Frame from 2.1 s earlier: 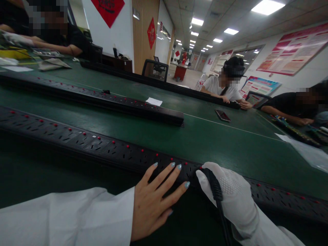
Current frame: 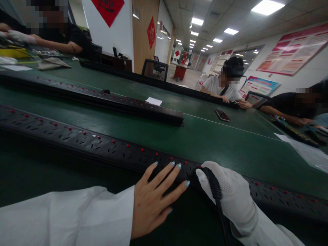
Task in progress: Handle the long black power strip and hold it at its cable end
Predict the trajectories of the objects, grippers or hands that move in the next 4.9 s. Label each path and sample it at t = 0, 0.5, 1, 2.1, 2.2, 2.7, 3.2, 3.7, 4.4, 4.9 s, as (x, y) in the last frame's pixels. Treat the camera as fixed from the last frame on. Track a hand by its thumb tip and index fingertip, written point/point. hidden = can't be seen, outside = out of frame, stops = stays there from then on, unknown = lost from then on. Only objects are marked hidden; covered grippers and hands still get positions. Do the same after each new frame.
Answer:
black power plug with cable: (209, 178) (208, 178) (283, 160) (191, 175) (192, 174) (197, 176) (212, 181) stops
long black power strip: (165, 167) (162, 166) (163, 165) (162, 165) (162, 165) (167, 169) (182, 175) stops
right hand: (199, 170)/(203, 169) (202, 171)/(205, 168) (264, 147)/(247, 141) (184, 169)/(187, 161) (182, 168)/(187, 165) (189, 167)/(192, 163) (206, 175)/(209, 171) stops

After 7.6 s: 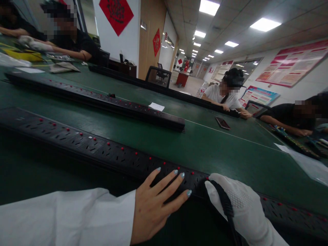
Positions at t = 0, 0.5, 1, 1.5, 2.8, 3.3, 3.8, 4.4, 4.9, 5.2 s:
black power plug with cable: (214, 189) (214, 189) (214, 189) (214, 189) (214, 189) (213, 189) (213, 189) (214, 189) (245, 181) (208, 179)
right hand: (209, 184)/(211, 180) (209, 185)/(211, 181) (208, 185)/(211, 180) (209, 185)/(211, 179) (208, 185)/(211, 180) (208, 184)/(211, 180) (208, 185)/(211, 181) (208, 184)/(211, 179) (238, 174)/(233, 169) (201, 173)/(200, 173)

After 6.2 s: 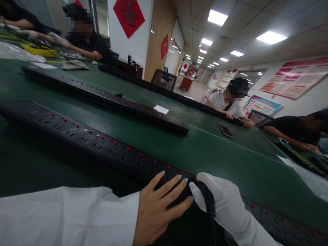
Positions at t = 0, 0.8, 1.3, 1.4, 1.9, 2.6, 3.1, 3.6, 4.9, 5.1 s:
black power plug with cable: (203, 191) (218, 194) stops
long black power strip: (188, 186) (206, 189) stops
left hand: (171, 214)/(194, 198) (177, 207)/(192, 194) (176, 214)/(193, 195) (176, 214)/(193, 194) (174, 216)/(192, 196) stops
right hand: (193, 180)/(199, 184) (214, 188)/(216, 184) (215, 189)/(217, 188) (215, 189)/(218, 187) (214, 190)/(217, 186) (213, 189)/(216, 185) (213, 189)/(217, 187) (214, 190)/(217, 188) stops

